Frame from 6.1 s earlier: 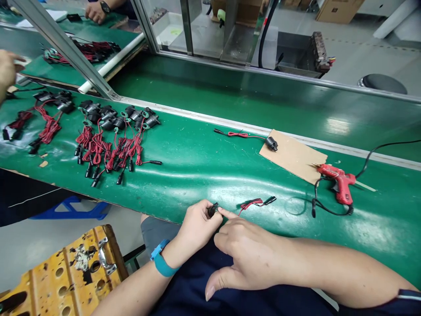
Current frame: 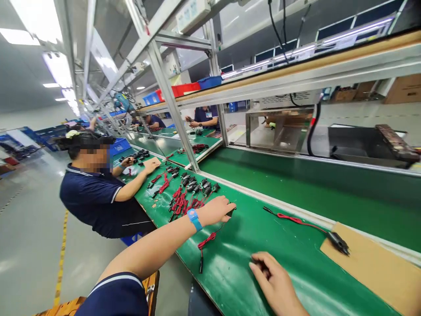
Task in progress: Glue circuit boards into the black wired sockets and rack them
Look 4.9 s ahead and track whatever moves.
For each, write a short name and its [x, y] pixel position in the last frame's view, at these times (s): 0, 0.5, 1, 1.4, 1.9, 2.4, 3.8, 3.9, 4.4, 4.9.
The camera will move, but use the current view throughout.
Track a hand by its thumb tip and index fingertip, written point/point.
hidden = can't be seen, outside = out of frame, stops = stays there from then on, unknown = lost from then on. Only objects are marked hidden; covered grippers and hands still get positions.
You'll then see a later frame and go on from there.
black socket with red wire: [230, 210] [306, 248] [310, 269] [317, 280] [315, 286] [314, 290] [320, 266] [342, 275] [347, 276] [354, 278]
left hand: [228, 218]/[232, 210] [311, 259]/[306, 240] [318, 273]/[307, 261] [320, 286]/[312, 275] [319, 283]/[321, 295] [323, 286]/[323, 302] [333, 259]/[327, 264] [354, 267]/[347, 271] [363, 270]/[360, 276] [366, 269]/[363, 276]
right hand: [251, 264]/[248, 260] [309, 266]/[303, 264] [321, 290]/[322, 285] [339, 294]/[327, 288] [337, 296]/[330, 302] [333, 301]/[329, 305] outside outside outside outside

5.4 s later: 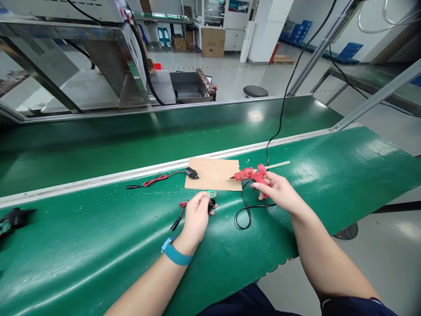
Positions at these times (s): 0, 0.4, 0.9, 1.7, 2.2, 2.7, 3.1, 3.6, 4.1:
red hot glue gun: [254, 176] [254, 175] [244, 183] [224, 202] [220, 216] [219, 216] [220, 215] [219, 218] [213, 227]
black socket with red wire: [211, 203] [214, 198] [200, 204] [181, 223] [187, 222] stops
left hand: [210, 192]/[214, 197] [213, 188]/[215, 193] [198, 191]/[205, 196] [179, 213]/[187, 216] [185, 213]/[189, 228] stops

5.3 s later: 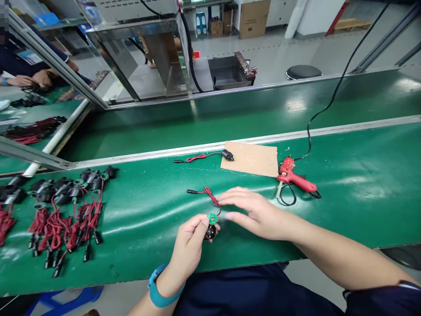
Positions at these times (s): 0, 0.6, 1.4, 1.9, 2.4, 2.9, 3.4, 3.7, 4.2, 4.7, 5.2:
black socket with red wire: [210, 230] [208, 240] [208, 245] [211, 247] [210, 247] [209, 247] [212, 243] [213, 242] [211, 237] [211, 241] [215, 236]
left hand: [209, 217]/[218, 225] [207, 227]/[215, 237] [207, 233]/[214, 241] [214, 246]/[220, 246] [210, 249]/[216, 243] [210, 242]/[217, 245] [212, 245]/[218, 245] [213, 244]/[219, 244] [212, 242]/[217, 232] [213, 243]/[213, 212] [220, 234]/[222, 230]
right hand: [231, 216]/[220, 207] [221, 212]/[218, 215] [219, 235]/[215, 239] [220, 234]/[221, 244] [223, 239]/[216, 241] [222, 252]/[218, 249] [225, 239]/[228, 246] [225, 243]/[227, 249] [225, 236]/[228, 245] [213, 253]/[212, 240] [215, 240]/[217, 236]

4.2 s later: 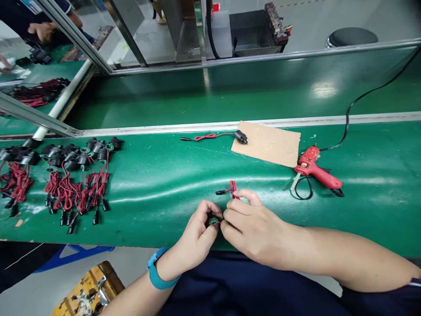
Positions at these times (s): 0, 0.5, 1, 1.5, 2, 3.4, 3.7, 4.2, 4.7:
black socket with red wire: [213, 221] [213, 225] [218, 220] [188, 232] [126, 309] outside outside outside outside
left hand: [214, 226]/[220, 217] [215, 227]/[218, 197] [223, 220]/[225, 215] [194, 231]/[198, 223] [126, 315]/[128, 306] outside outside outside outside
right hand: [229, 223]/[231, 232] [215, 237]/[214, 224] [218, 224]/[220, 221] [193, 254]/[188, 227] [95, 303]/[117, 293] [123, 257]/[133, 249] [123, 257]/[133, 249] stops

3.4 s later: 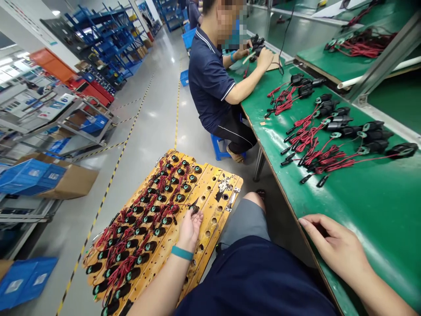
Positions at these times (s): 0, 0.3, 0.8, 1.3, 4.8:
black socket with red wire: [403, 150] [403, 150] hidden hidden outside
left hand: [192, 209]/[196, 209] [195, 204]/[198, 206] [190, 208]/[190, 217] [179, 218]/[174, 213] outside

